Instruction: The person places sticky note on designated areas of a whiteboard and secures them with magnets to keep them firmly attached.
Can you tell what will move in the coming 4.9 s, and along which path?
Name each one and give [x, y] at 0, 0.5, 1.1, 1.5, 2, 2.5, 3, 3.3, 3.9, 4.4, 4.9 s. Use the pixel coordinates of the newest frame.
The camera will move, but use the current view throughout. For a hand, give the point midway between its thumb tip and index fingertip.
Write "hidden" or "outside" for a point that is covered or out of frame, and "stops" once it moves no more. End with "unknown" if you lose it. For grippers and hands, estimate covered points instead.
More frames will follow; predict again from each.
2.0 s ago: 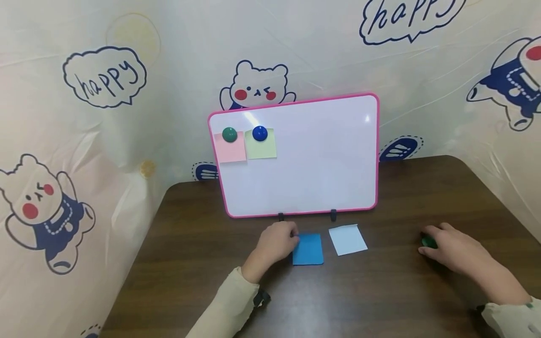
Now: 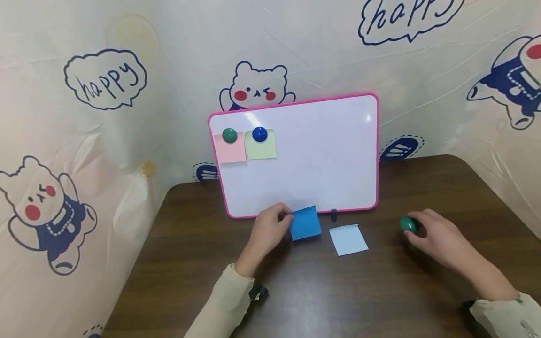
bright blue sticky note: [305, 223] [305, 221] [307, 216] [306, 212] [306, 203] [306, 196] [306, 189] [304, 184] [300, 180] [301, 175] [302, 168]
round green magnet: [409, 224] [400, 217] [387, 207] [381, 204] [371, 201] [363, 200] [362, 200] [362, 198] [361, 190] [354, 177] [342, 165]
left hand: [285, 215] [285, 212] [286, 208] [285, 204] [285, 194] [284, 187] [284, 178] [280, 175] [278, 167] [280, 162] [281, 156]
right hand: [399, 226] [390, 218] [377, 209] [371, 207] [362, 203] [355, 203] [353, 202] [352, 200] [351, 192] [345, 181] [333, 167]

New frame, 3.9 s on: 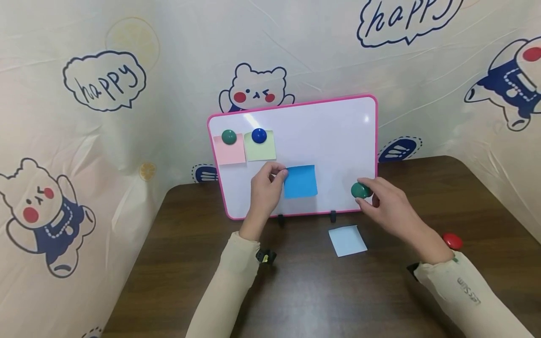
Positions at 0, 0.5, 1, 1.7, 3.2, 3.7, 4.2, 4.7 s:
bright blue sticky note: [300, 181] [300, 176] [302, 170] [302, 156] [291, 146] stops
round green magnet: [360, 191] [354, 178] [341, 166] [324, 150] [294, 134] stops
left hand: [278, 169] [279, 163] [280, 157] [280, 144] [271, 132] stops
right hand: [351, 194] [344, 182] [332, 169] [315, 152] [285, 135] stops

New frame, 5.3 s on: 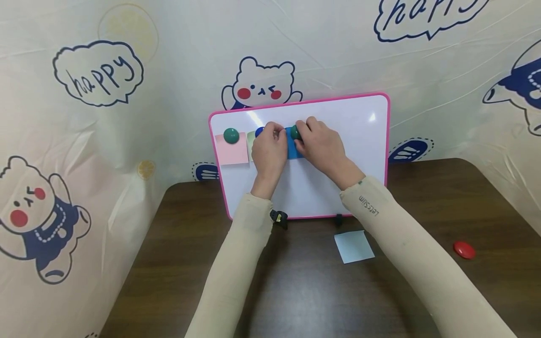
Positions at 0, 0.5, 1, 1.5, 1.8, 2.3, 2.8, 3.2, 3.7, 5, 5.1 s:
bright blue sticky note: [292, 146] [293, 146] [305, 146] stops
pale blue sticky note: [354, 247] [354, 247] [354, 247] [354, 247] [354, 247] [354, 247] [354, 247] [357, 249] [351, 254] [341, 227] [341, 224]
round red magnet: [464, 250] [464, 250] [464, 250] [464, 250] [465, 249] [466, 248] [466, 247] [466, 247] [463, 249] [455, 232] [455, 232]
left hand: [276, 129] [276, 128] [271, 132] [279, 174] [286, 192] [304, 209] [328, 236] [330, 239] [329, 239] [320, 210] [319, 208]
right hand: [287, 132] [288, 132] [298, 136] [337, 171] [369, 195] [434, 237] [461, 245] [460, 245] [453, 250] [442, 234] [441, 233]

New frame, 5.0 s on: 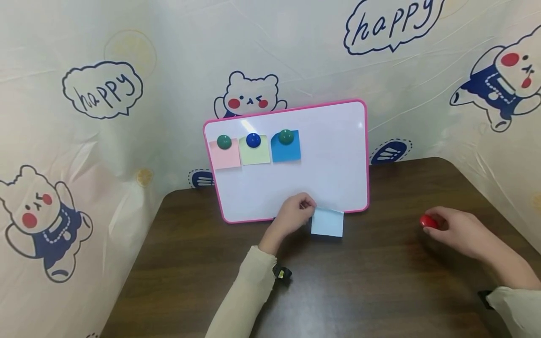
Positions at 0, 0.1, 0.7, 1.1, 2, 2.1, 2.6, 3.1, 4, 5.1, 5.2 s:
pale blue sticky note: [327, 223] [326, 219] [323, 211] [321, 203] [324, 189] [323, 187] [323, 176] [323, 161] [317, 150] stops
round red magnet: [429, 222] [428, 221] [419, 216] [413, 211] [391, 194] [387, 192] [374, 177] [352, 164] [327, 138] [317, 133] [317, 133]
left hand: [307, 208] [306, 205] [299, 199] [297, 193] [300, 177] [299, 175] [300, 163] [300, 149] [297, 138] stops
right hand: [419, 225] [418, 224] [409, 219] [401, 214] [378, 197] [374, 197] [361, 182] [341, 171] [316, 143] [308, 138] [309, 138]

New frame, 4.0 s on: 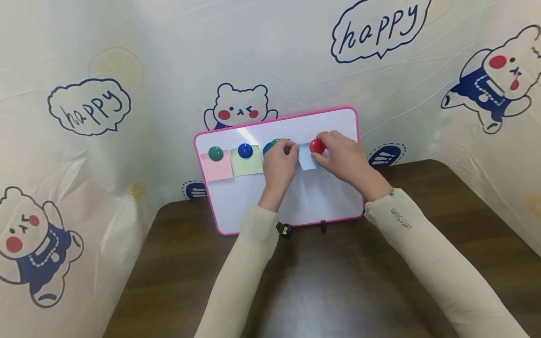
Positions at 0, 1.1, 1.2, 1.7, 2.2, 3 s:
round red magnet: [317, 146] [308, 143] stops
right hand: [307, 150] [300, 146] stops

